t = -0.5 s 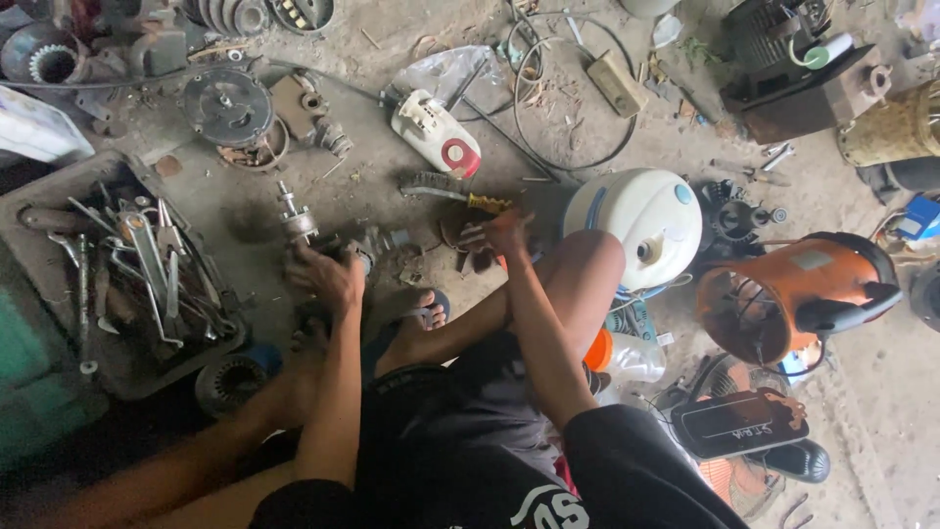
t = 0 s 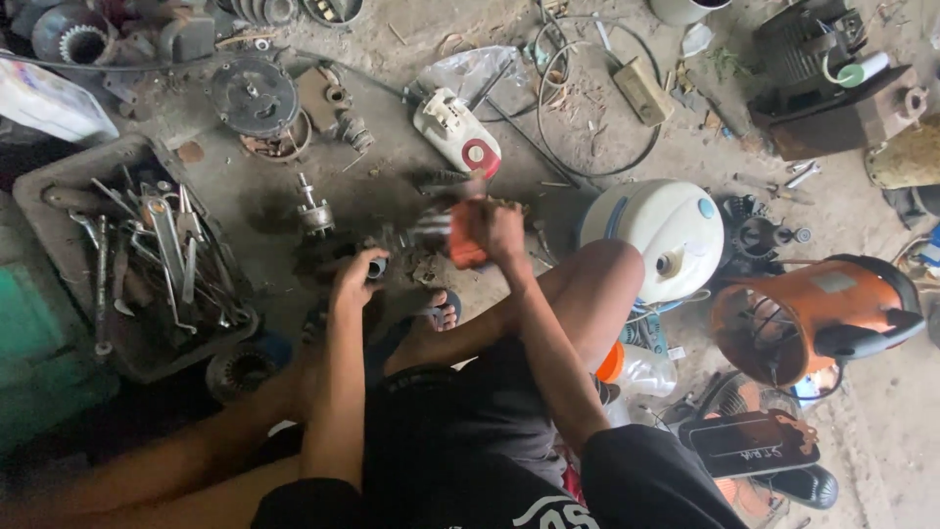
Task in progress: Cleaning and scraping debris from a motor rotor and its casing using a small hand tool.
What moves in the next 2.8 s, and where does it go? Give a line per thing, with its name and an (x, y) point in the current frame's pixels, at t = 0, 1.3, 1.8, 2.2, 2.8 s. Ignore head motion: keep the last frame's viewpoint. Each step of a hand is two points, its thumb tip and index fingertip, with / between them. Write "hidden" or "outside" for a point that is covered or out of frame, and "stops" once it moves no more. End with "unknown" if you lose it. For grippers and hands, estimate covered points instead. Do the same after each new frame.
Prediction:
dirty orange rag: (463, 234) (397, 225) (416, 242) (416, 249) (483, 256)
right hand: (473, 218)/(476, 211) (390, 235)/(384, 214) (389, 237)/(385, 228) (396, 223)/(403, 198) (476, 245)/(488, 234)

